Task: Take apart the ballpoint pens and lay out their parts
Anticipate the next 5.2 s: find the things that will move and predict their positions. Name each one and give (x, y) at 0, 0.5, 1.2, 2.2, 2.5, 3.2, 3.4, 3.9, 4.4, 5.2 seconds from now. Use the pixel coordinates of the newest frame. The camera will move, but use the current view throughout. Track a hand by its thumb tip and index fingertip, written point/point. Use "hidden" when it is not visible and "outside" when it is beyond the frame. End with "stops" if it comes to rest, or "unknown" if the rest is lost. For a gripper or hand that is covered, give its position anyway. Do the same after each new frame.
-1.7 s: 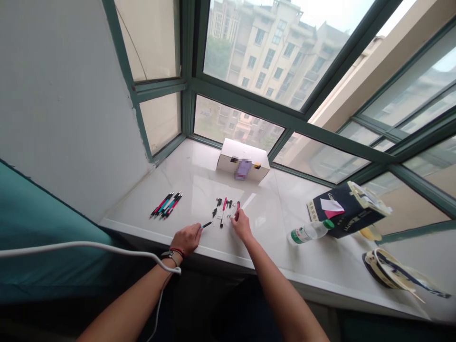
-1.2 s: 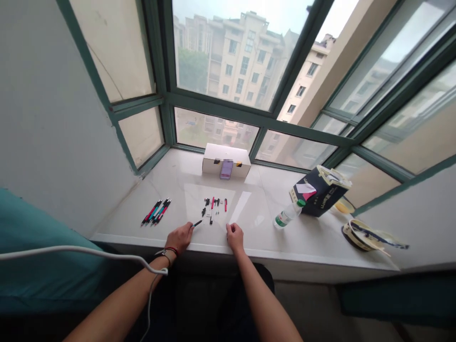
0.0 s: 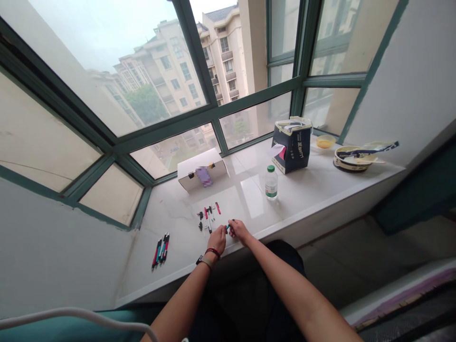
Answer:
teal pen barrel: (227, 228) (224, 230) (222, 231) (222, 233) (220, 233) (219, 235) (218, 236) hidden hidden (215, 240)
left hand: (226, 227)/(227, 232) (223, 230)/(224, 241) (225, 230)/(223, 232) (221, 230)/(223, 238) (224, 232)/(223, 235) (220, 232)/(222, 239) (222, 234)/(221, 238) (218, 234)/(220, 240) (217, 235)/(218, 240) (221, 237)/(220, 234)
right hand: (228, 220)/(231, 227) (226, 222)/(229, 229) (225, 223)/(228, 228) (222, 227)/(225, 231) (222, 228)/(225, 232) (220, 231)/(224, 236) (219, 231)/(223, 236) (223, 224)/(227, 228) (227, 219)/(229, 223) (220, 228)/(225, 232)

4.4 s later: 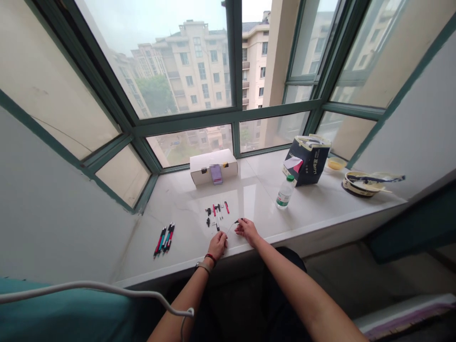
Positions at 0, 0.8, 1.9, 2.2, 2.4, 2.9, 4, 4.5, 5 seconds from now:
black pen grip: (237, 222) (230, 230) (226, 229) (222, 224) stops
thin pen refill: (229, 231) (226, 235) (198, 231) (199, 230) (199, 231) (198, 234) (198, 232) (198, 231) (201, 237)
left hand: (226, 233)/(226, 238) (229, 235)/(228, 232) (198, 236)/(199, 239) (198, 236)/(200, 239) (198, 236)/(200, 240) (197, 237)/(199, 240) (197, 236)/(199, 240) (198, 236)/(199, 239) (201, 237)/(202, 240)
right hand: (238, 218)/(239, 222) (230, 227)/(234, 231) (222, 226)/(227, 228) (219, 221)/(222, 224) (222, 219)/(224, 226) (204, 238)/(204, 234) (224, 223)/(226, 227) (225, 221)/(225, 226) (201, 235)/(201, 236)

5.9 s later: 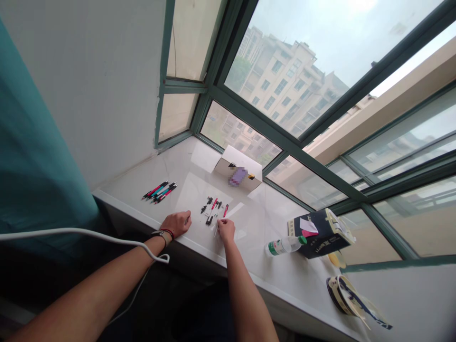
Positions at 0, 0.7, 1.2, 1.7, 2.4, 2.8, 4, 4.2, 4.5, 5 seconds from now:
teal pen barrel: hidden hidden (196, 217) (214, 223) (213, 222) (206, 225) (213, 233) (214, 232) (219, 233) (222, 223)
left hand: (191, 218)/(189, 219) (186, 213)/(188, 216) (198, 213)/(197, 207) (218, 223)/(213, 220) (212, 217)/(212, 223) (207, 219)/(207, 221) (212, 226)/(210, 231) (210, 225)/(210, 228) (200, 226)/(193, 231) (192, 220)/(187, 224)
right hand: (220, 219)/(219, 222) (210, 240)/(215, 230) (213, 240)/(216, 231) (211, 239)/(217, 230) (213, 241)/(217, 232) (214, 241)/(217, 231) (217, 240)/(216, 236) (217, 238)/(217, 236) (218, 236)/(218, 236) (221, 226)/(220, 232)

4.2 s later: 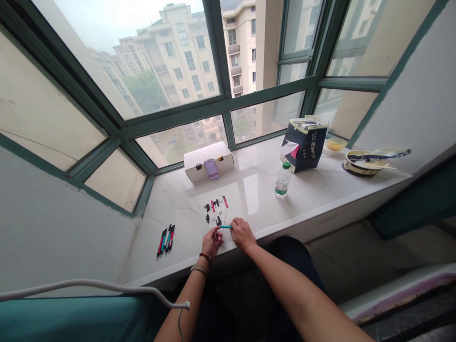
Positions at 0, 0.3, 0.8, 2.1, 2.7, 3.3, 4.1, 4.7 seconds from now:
teal pen barrel: (225, 227) (229, 225) (226, 215) (220, 217) (216, 219) stops
left hand: (216, 227)/(221, 227) (212, 234)/(210, 243) (203, 237)/(204, 242) (201, 237)/(203, 240) (200, 244)/(199, 234) (199, 242)/(200, 233) (201, 240)/(205, 237) (200, 240)/(204, 239)
right hand: (232, 229)/(231, 227) (229, 228)/(231, 227) (228, 218)/(233, 221) (228, 217)/(224, 215) (206, 237)/(203, 235) (202, 241)/(200, 242) (210, 235)/(209, 235) (221, 217)/(222, 219)

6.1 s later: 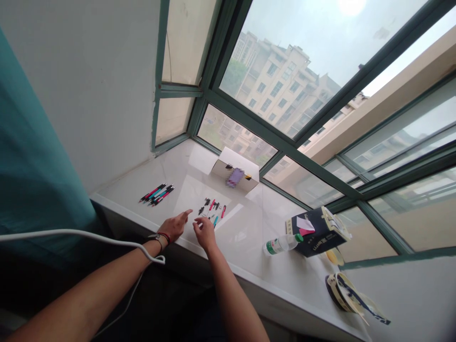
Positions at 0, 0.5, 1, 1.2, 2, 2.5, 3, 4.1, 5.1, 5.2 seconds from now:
black ballpoint pen: hidden hidden hidden hidden hidden hidden hidden (170, 191) (210, 237) (214, 239)
left hand: (184, 221)/(191, 211) (184, 222)/(193, 211) (187, 222)/(193, 215) (187, 222)/(191, 218) (186, 222)/(189, 219) (186, 222)/(188, 220) (186, 222)/(188, 221) (170, 198)/(165, 196) (204, 239)/(209, 235) (208, 242)/(212, 239)
right hand: (195, 223)/(194, 221) (189, 219)/(187, 219) (213, 219)/(212, 220) (215, 223)/(214, 223) (213, 227)/(212, 224) (214, 227)/(214, 221) (222, 240)/(222, 236) (222, 242)/(223, 236) (225, 237)/(220, 243) (225, 237)/(219, 244)

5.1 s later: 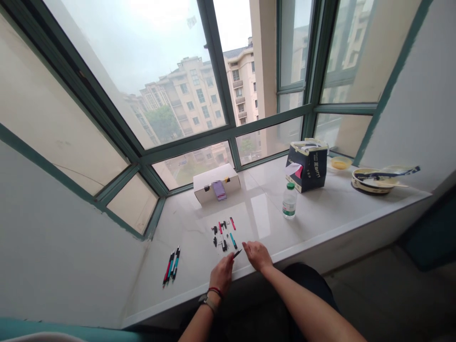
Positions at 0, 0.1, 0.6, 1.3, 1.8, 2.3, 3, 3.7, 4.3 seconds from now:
black ballpoint pen: (236, 254) (239, 252) (244, 254) (243, 251) (241, 252) (241, 252) (241, 252) (229, 253) (213, 259)
left hand: (232, 261)/(235, 253) (237, 260)/(239, 253) (243, 255)/(244, 255) (242, 252)/(241, 264) (246, 255)/(242, 253) (246, 255)/(243, 253) (243, 257)/(240, 252) (227, 252)/(229, 257) (213, 263)/(214, 262)

